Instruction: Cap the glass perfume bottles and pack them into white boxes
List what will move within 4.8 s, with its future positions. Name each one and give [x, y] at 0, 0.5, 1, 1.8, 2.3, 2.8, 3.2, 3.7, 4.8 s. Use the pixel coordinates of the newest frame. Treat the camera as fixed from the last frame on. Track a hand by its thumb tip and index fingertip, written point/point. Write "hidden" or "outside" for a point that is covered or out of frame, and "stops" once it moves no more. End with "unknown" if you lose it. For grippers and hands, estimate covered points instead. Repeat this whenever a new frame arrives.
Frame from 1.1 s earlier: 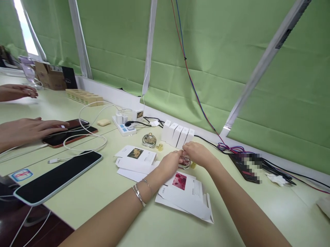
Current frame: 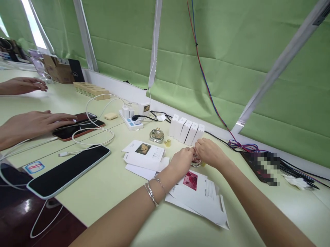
pink glass perfume bottle: [195, 160] [197, 158] [189, 149] [183, 148] [182, 145] stops
gold bottle cap: [203, 163] [203, 163] [205, 160] [194, 157] [191, 154] stops
flattened white carton stack with pink picture: [196, 194] [196, 194] [196, 194] [196, 194] [196, 194] [193, 188] [187, 184] [184, 170] [179, 169]
white perfume box with pink picture: [174, 126] [174, 126] [174, 126] [174, 126] [174, 126] [175, 124] [175, 123] hidden [264, 209]
left hand: [191, 158]/[193, 156] [187, 158]/[194, 153] [190, 148]/[187, 143] [183, 147]/[181, 143] [182, 131]/[182, 122] unknown
right hand: [197, 148]/[197, 153] [212, 114]/[210, 124] [203, 162]/[202, 162] [192, 161]/[191, 158] [200, 162]/[200, 154] [218, 229]/[216, 184] [202, 215]/[200, 178] [195, 200]/[200, 165] [265, 197]/[247, 172]

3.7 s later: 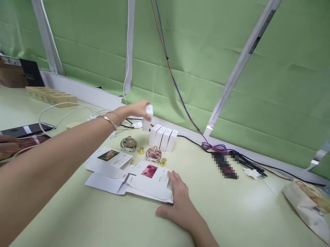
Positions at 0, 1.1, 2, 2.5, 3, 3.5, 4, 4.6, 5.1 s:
white perfume box with pink picture: hidden [214, 220] [211, 225] [213, 220] [206, 227] [202, 233] [202, 234] [209, 236] [209, 241]
gold bottle cap: hidden hidden [205, 198] [203, 198] [205, 198] [205, 191] [207, 191] [230, 183] hidden
white cardboard insert: hidden hidden [208, 207] [209, 209] [207, 208] [207, 206] [207, 204] [214, 211] [214, 209]
right hand: [160, 209]/[170, 173] [213, 196]/[207, 174] [225, 199]/[215, 205] [220, 197]/[206, 197] [209, 197]/[196, 202] [215, 194]/[199, 196] [214, 196]/[205, 197] [229, 187]/[223, 180] [230, 207]/[230, 218]

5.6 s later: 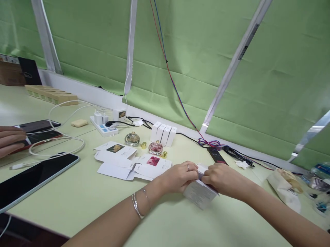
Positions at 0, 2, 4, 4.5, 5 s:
pink glass perfume bottle: hidden [225, 155] hidden [205, 141] [183, 145]
white cardboard insert: [206, 183] [218, 173] [165, 214] [164, 212] [164, 212]
left hand: [194, 179]/[196, 185] [202, 201]/[199, 162] [158, 214]/[156, 189] [209, 152]/[210, 133] [180, 156]/[181, 151]
right hand: [212, 180]/[212, 189] [232, 150]/[228, 154] unknown

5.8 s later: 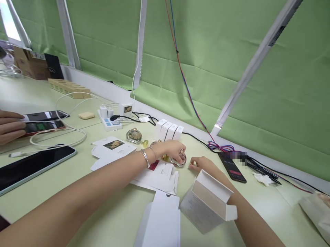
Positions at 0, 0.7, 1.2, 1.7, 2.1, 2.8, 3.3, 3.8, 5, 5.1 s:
white perfume box with pink picture: [206, 204] [206, 204] [206, 204] [206, 204] [206, 204] [211, 193] [219, 185] [210, 178] [249, 191] [260, 182]
gold bottle cap: hidden hidden [192, 166] [184, 165] [179, 161] stops
pink glass perfume bottle: [178, 158] [179, 160] [181, 155] [180, 153] stops
white cardboard insert: [161, 222] [161, 222] [161, 222] [161, 222] [161, 222] [161, 222] [161, 222] [161, 222] outside [205, 223]
left hand: [181, 165]/[181, 157] [181, 150]/[183, 135] [179, 153]/[183, 151] [182, 143]/[187, 128] [175, 154]/[182, 154] [203, 202]/[204, 170] [207, 193]/[200, 176] [197, 176]/[191, 166] outside outside
right hand: [191, 167]/[192, 168] [195, 167]/[190, 165] [187, 167]/[186, 168] [184, 170]/[184, 163] [201, 172]/[203, 174] [211, 203]/[213, 186] [224, 193]/[223, 176] [216, 185]/[214, 172] [254, 198]/[254, 190] [261, 194]/[263, 186]

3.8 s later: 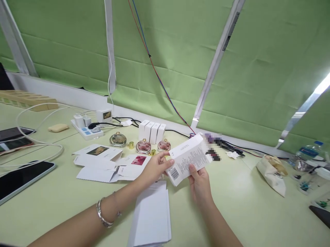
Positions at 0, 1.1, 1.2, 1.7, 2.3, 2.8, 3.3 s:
white perfume box with pink picture: [187, 161] [216, 164] [222, 156] [184, 167] [184, 171] [184, 175] [184, 176]
white cardboard insert: [152, 215] [188, 219] [192, 200] [184, 179] [184, 184] [188, 192] [187, 191]
left hand: [176, 160]/[172, 155] outside outside/[208, 233] [197, 199]/[193, 179] [196, 206]/[190, 183] [193, 213]/[189, 195] [190, 203]/[188, 199]
right hand: [191, 164]/[191, 156] [219, 167]/[220, 163] [223, 163]/[224, 158] [199, 175]/[194, 176] [194, 183]/[187, 173] [191, 180]/[187, 177] [193, 183]/[187, 179]

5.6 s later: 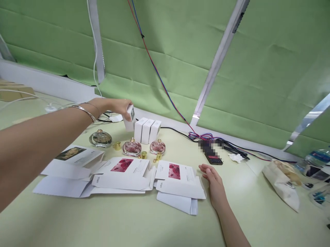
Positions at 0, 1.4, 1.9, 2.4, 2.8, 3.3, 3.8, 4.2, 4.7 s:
white perfume box: [129, 118] outside outside outside outside outside outside outside outside
left hand: [137, 111]/[131, 102] outside/[144, 210] outside/[149, 205] outside/[143, 209] outside outside outside outside outside
right hand: [206, 167]/[202, 166] outside/[153, 211] outside/[137, 238] outside/[178, 233] outside outside outside outside outside

